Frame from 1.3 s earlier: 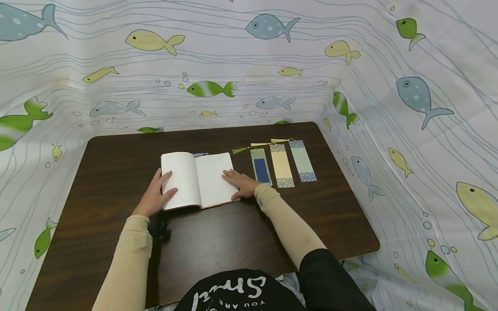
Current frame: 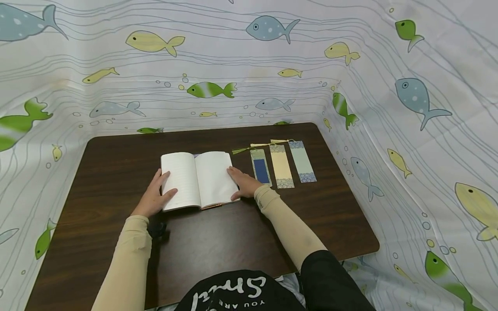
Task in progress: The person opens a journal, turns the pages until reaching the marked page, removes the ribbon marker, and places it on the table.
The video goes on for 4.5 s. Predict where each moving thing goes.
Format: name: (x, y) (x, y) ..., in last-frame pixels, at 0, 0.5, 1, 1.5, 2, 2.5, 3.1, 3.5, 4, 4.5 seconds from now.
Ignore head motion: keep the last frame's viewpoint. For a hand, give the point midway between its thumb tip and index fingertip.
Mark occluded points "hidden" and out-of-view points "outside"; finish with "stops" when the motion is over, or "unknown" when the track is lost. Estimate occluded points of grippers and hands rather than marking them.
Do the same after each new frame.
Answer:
right hand: (223, 185) (216, 179) (204, 172) (183, 199) (186, 197) (216, 188) (222, 189) (221, 189) (218, 178) (209, 168)

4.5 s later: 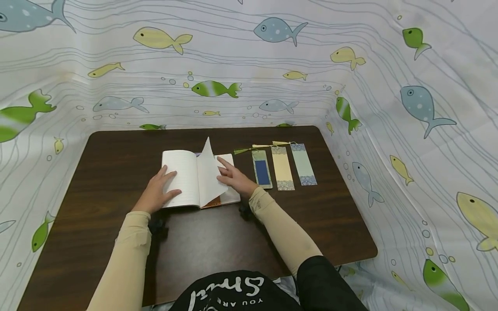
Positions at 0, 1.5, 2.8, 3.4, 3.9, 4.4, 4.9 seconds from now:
red bookmark with purple tassel: (213, 202) (211, 180) (232, 175) (228, 175) (224, 176) (235, 176) (244, 176)
right hand: (211, 168) (202, 193) (223, 187) (220, 189) (216, 189) (226, 186) (237, 187)

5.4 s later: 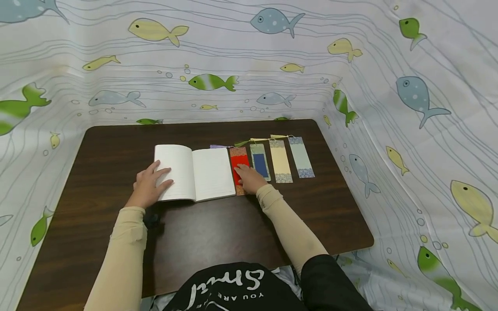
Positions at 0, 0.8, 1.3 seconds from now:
gray-covered journal with white pages: (194, 174) (208, 172) (214, 173)
left hand: (165, 176) (194, 162) (224, 180)
right hand: (232, 176) (222, 180) (227, 171)

